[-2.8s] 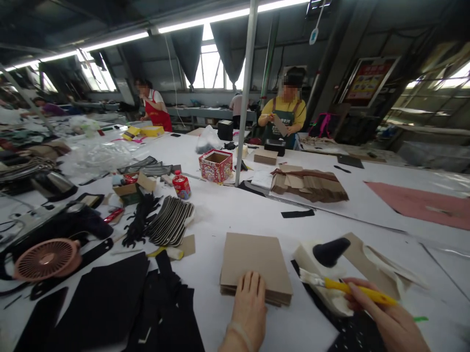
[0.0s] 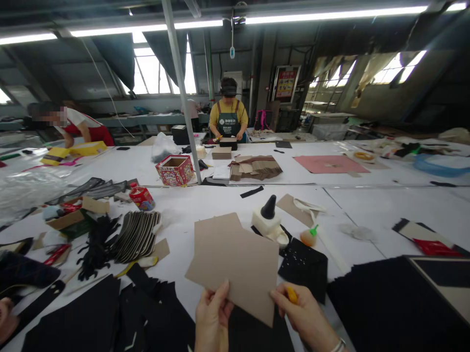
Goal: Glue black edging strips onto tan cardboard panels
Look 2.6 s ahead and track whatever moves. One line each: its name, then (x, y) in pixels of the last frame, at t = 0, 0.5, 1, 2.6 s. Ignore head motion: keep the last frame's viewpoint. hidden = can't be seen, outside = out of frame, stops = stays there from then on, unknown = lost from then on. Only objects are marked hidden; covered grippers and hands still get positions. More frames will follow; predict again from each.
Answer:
yellow-handled glue brush: (292, 294) (298, 323) (304, 349) (301, 342)
tan cardboard panel: (236, 271) (244, 309) (251, 348) (250, 347)

